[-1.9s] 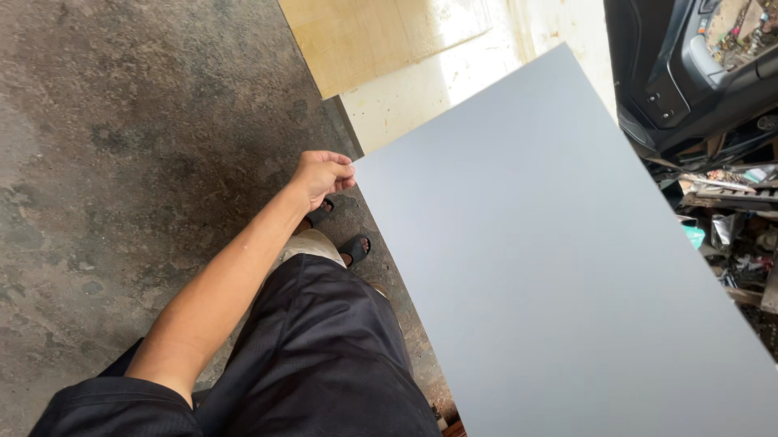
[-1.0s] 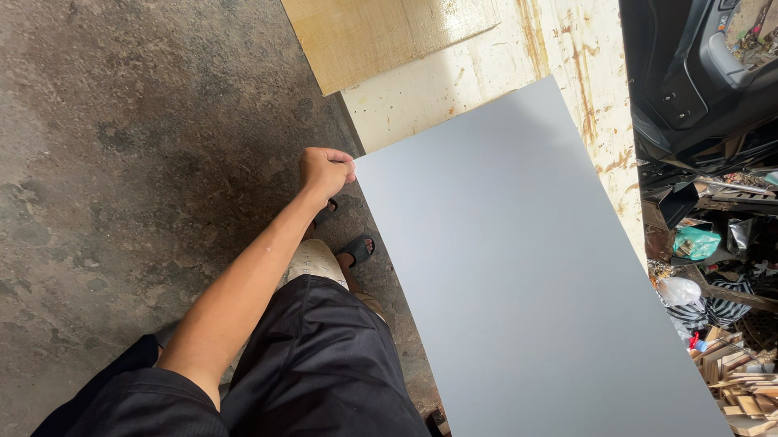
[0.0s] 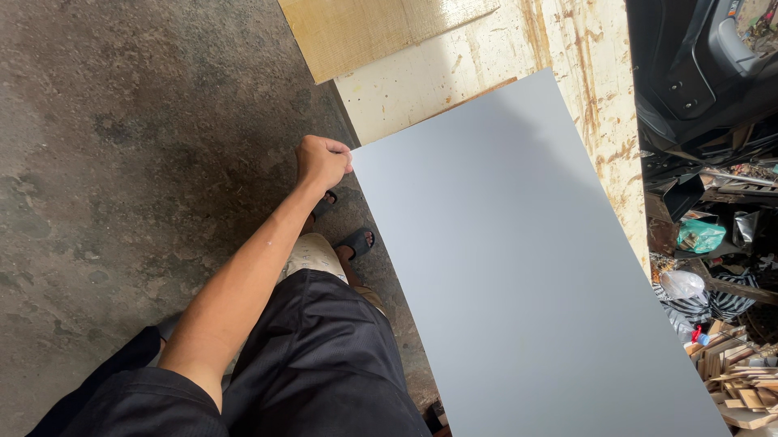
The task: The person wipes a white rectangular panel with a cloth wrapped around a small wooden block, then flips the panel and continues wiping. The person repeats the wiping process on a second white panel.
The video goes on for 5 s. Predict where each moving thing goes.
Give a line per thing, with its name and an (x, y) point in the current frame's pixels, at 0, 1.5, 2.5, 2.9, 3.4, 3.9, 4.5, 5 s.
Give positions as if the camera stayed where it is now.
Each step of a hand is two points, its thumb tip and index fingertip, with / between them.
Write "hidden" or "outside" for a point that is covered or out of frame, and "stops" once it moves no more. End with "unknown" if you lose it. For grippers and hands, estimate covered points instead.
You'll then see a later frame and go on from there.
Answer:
grey-white rectangular panel: (534, 289) (535, 283) (537, 290) (536, 292) (537, 295) (538, 296) (540, 294) (554, 287)

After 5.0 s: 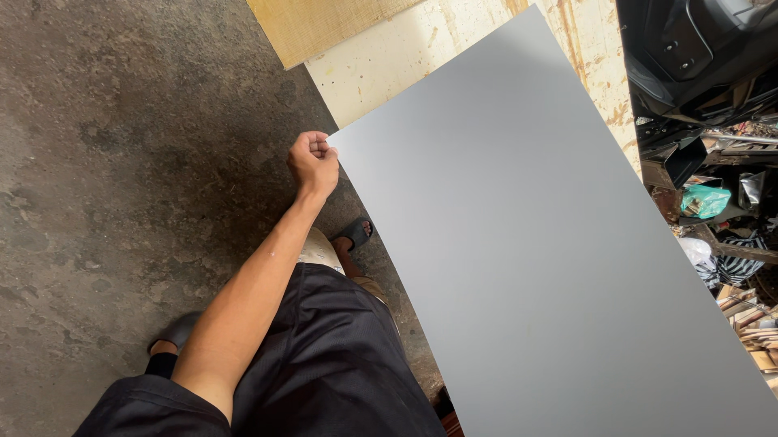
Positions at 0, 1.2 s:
grey-white rectangular panel: (545, 255) (554, 239)

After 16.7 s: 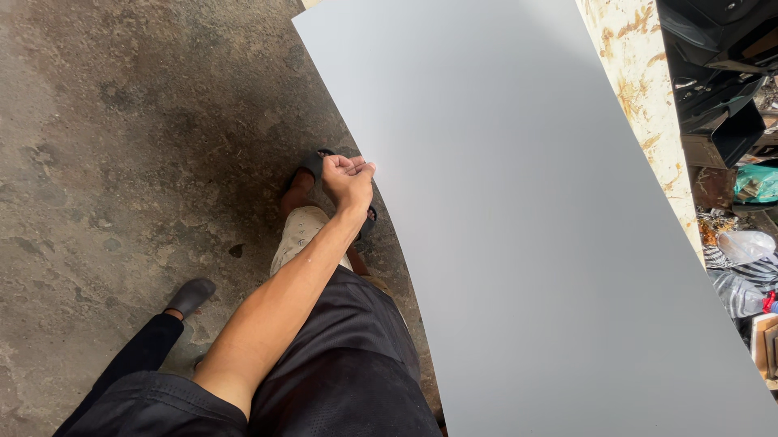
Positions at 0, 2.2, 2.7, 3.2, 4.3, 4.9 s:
grey-white rectangular panel: (529, 206) (538, 213) (539, 219) (527, 220) (530, 239) (525, 221)
left hand: (374, 164)/(351, 161) (399, 211)/(376, 208) (398, 224)/(380, 225) (404, 229)/(384, 228) (408, 242)/(393, 240) (412, 243)/(395, 254)

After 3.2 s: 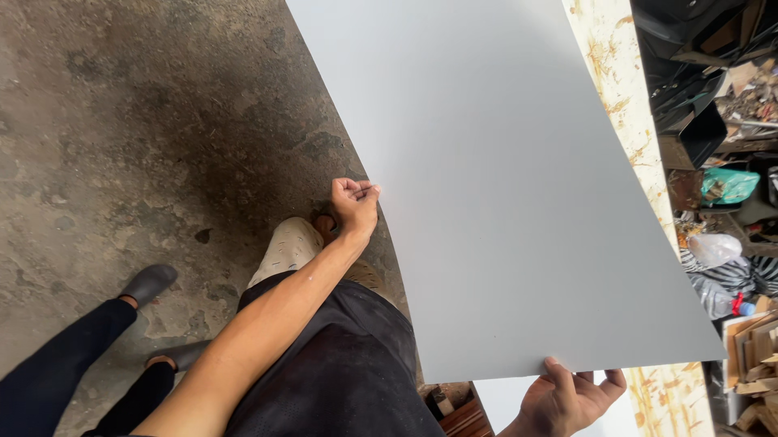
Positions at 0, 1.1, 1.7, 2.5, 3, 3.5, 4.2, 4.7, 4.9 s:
grey-white rectangular panel: (501, 164) (503, 174) (498, 162) (503, 173) stops
left hand: (376, 189)/(355, 187) (379, 197)/(362, 191) (384, 202)/(366, 212) (391, 221)/(374, 228) (392, 223)/(372, 231) (403, 237)/(384, 246) (405, 242)/(388, 250) (418, 266)/(400, 273) (418, 265)/(399, 273)
right hand: (555, 362)/(604, 365) (619, 345)/(634, 347) (612, 333)/(633, 315) (607, 341)/(632, 316) (604, 343)/(630, 318) (607, 343)/(634, 320) (604, 336)/(632, 312) (602, 330)/(625, 309) (601, 330)/(625, 307)

